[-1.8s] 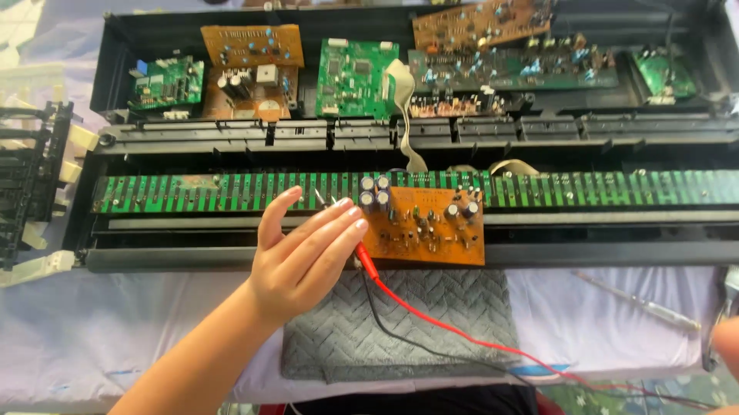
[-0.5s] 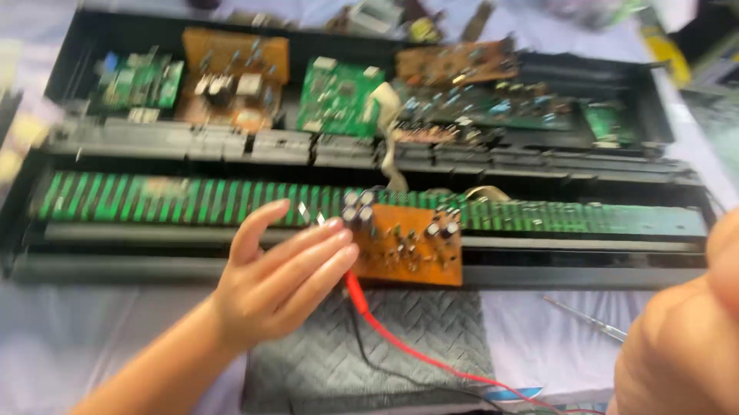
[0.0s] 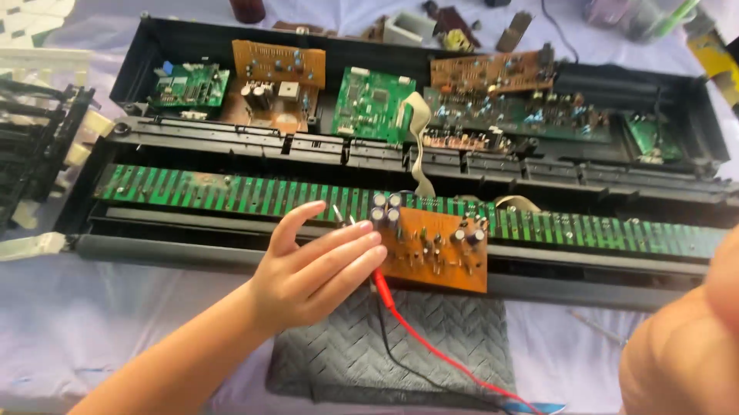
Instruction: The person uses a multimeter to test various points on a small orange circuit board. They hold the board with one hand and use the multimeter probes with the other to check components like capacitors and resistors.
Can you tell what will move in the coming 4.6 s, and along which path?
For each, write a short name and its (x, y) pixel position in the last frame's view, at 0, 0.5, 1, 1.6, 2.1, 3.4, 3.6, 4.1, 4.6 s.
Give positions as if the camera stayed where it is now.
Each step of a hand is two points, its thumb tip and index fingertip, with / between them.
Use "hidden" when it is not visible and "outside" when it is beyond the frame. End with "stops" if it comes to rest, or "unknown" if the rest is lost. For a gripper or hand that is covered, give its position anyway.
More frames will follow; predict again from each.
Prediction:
red multimeter probe: (378, 277) (384, 258) (422, 294) (456, 242) (433, 270) (438, 243) stops
black multimeter probe: (360, 256) (368, 247) (413, 281) (389, 237) (387, 248) (394, 253) (393, 253) (394, 250) (392, 244)
left hand: (374, 259)/(383, 254) (374, 248)/(385, 241) (393, 278)/(412, 265) (380, 257)/(392, 261) (381, 278)/(388, 261) (371, 275)/(398, 265) (369, 275)/(398, 264) (365, 268)/(397, 264) (365, 266)/(394, 268)

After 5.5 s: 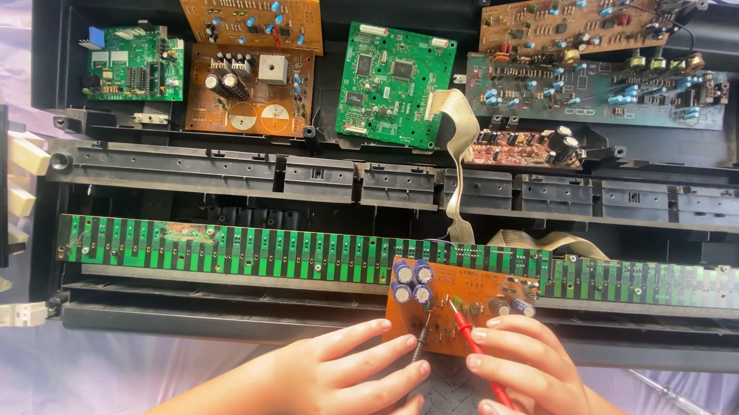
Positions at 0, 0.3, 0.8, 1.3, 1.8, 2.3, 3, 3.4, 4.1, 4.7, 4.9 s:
red multimeter probe: (476, 349) (465, 352) (459, 355) (459, 355) (461, 355) (461, 354) (459, 356) (461, 357) (458, 356) (461, 365) (463, 364)
right hand: (484, 404)/(475, 362) (461, 409)/(461, 366) (466, 404)/(455, 369) (474, 399)/(456, 373) (476, 399)/(458, 373) (477, 400)/(459, 373) (475, 403)/(456, 375) (473, 400)/(456, 376) (473, 400)/(458, 376) (495, 413)/(467, 377) (497, 408)/(470, 375)

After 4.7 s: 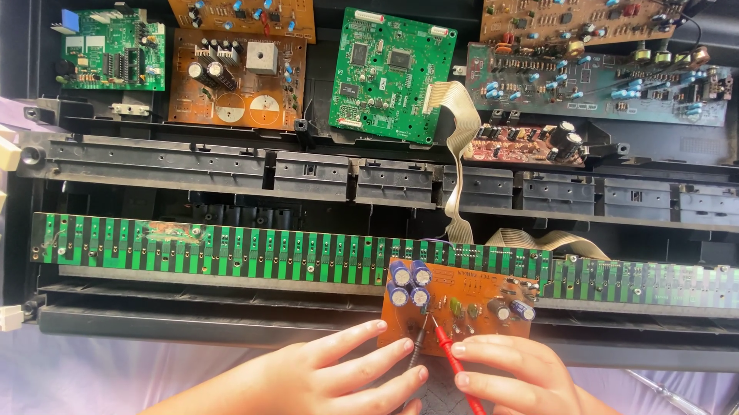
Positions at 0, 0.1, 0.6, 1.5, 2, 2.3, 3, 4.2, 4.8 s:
red multimeter probe: (457, 367) (459, 366) (463, 362) (483, 361) (459, 375) (464, 381) (462, 374) (485, 375) (496, 368)
left hand: (382, 396)/(418, 398) (382, 396)/(418, 398) (383, 394)/(420, 396) (379, 399)/(422, 404) (389, 402)/(421, 374) (382, 405)/(414, 385) (372, 397)/(413, 385) (376, 401)/(413, 385) (385, 405)/(421, 381)
right hand: outside/(463, 379) (494, 411)/(466, 377) (480, 406)/(470, 370) (515, 414)/(505, 391) (472, 410)/(465, 391) outside/(474, 394) (482, 414)/(472, 381) outside/(493, 382) (515, 409)/(504, 377)

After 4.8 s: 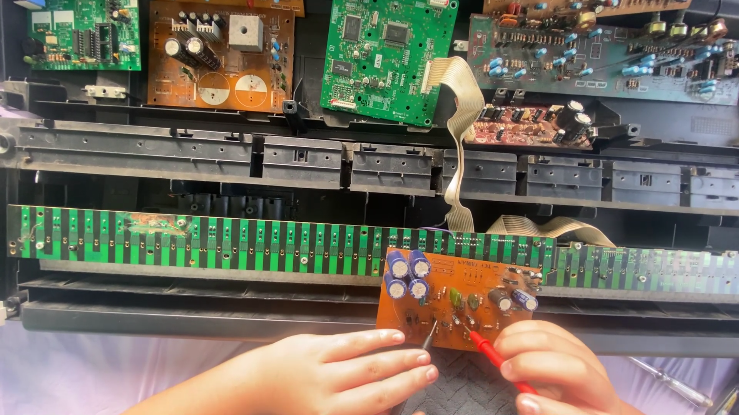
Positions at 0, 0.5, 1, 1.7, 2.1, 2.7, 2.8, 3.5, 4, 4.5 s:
left hand: (384, 403)/(422, 378) (391, 405)/(424, 380) (398, 410)/(424, 393) (401, 409)/(427, 387) (401, 409)/(425, 384) (396, 408)/(426, 397) (397, 409)/(425, 394) (397, 403)/(429, 401) (389, 403)/(425, 402) (388, 403)/(426, 400)
right hand: (519, 404)/(507, 371) (527, 401)/(516, 376) (525, 400)/(510, 368) (525, 399)/(508, 368) (524, 400)/(509, 367) (528, 398)/(511, 366) (528, 398)/(510, 366) (532, 391)/(515, 362) (527, 397)/(537, 387) (528, 397)/(534, 382)

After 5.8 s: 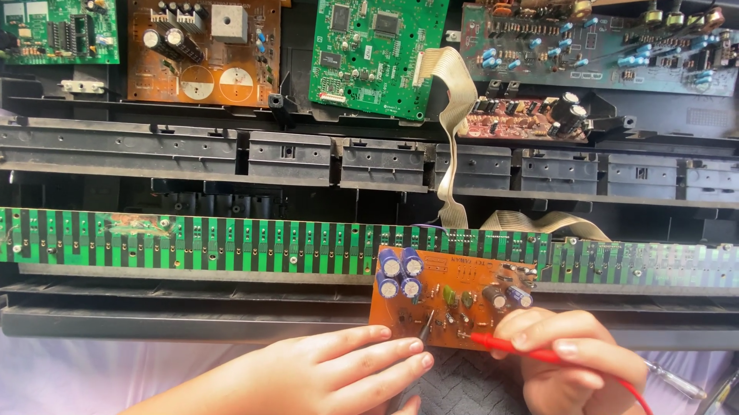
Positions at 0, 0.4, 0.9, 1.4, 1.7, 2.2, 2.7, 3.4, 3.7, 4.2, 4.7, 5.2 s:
red multimeter probe: (520, 349) (515, 354) (532, 353) (544, 361) (543, 358) (548, 347) (543, 351) (545, 353) (561, 360) stops
black multimeter probe: (417, 349) (415, 358) (403, 355) (397, 355) (400, 356) (408, 362) (421, 366) (426, 368) stops
left hand: (408, 400)/(423, 364) (394, 407)/(415, 384) (359, 392)/(400, 383) (356, 390)/(398, 385) (364, 399)/(410, 388) outside/(421, 404) outside/(436, 394) outside/(433, 411) outside (406, 409)/(430, 412) (400, 406)/(430, 405) (395, 406)/(428, 410)
right hand: (595, 381)/(545, 354) (581, 403)/(550, 366) (603, 408)/(565, 365) (588, 401)/(571, 371) (574, 397)/(567, 376) (622, 406)/(587, 360) (618, 407)/(577, 361) (578, 395)/(580, 372) outside/(591, 378) outside/(588, 372) outside/(571, 374) (593, 401)/(577, 373)

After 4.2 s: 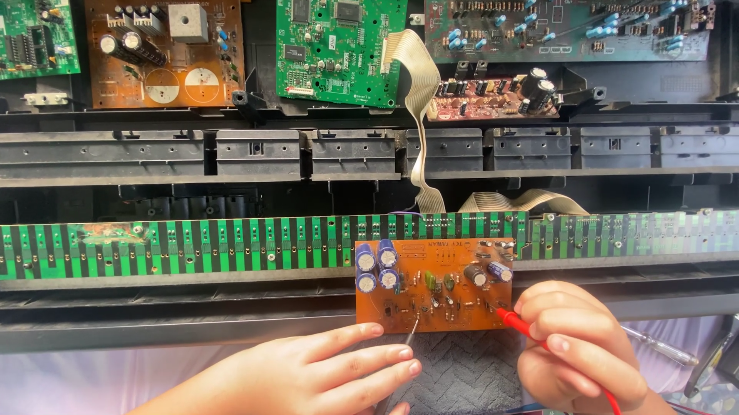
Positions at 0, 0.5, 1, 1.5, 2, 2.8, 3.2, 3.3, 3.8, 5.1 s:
red multimeter probe: (532, 333) (530, 338) (531, 339) (528, 339) (525, 338) (517, 324) (523, 322) (527, 323) (544, 314) (538, 316)
black multimeter probe: (404, 353) (406, 352) (405, 352) (405, 352) (405, 353) (404, 353) (406, 353) (404, 353) (407, 351) (397, 332)
left hand: (384, 396)/(408, 397) (379, 393)/(408, 390) (374, 394)/(406, 395) (376, 395)/(408, 397) (379, 398)/(408, 389) (382, 398)/(408, 391) (376, 392)/(413, 395) (376, 392)/(412, 394) (359, 387)/(405, 389) (392, 385)/(412, 385)
right hand: (584, 389)/(559, 346) (590, 398)/(546, 349) (564, 374)/(551, 348) (555, 377)/(547, 358) (561, 381)/(550, 356) (545, 364)/(545, 346) (590, 391)/(546, 349) (609, 398)/(565, 351) (611, 375)/(588, 334) (589, 364)/(572, 336)

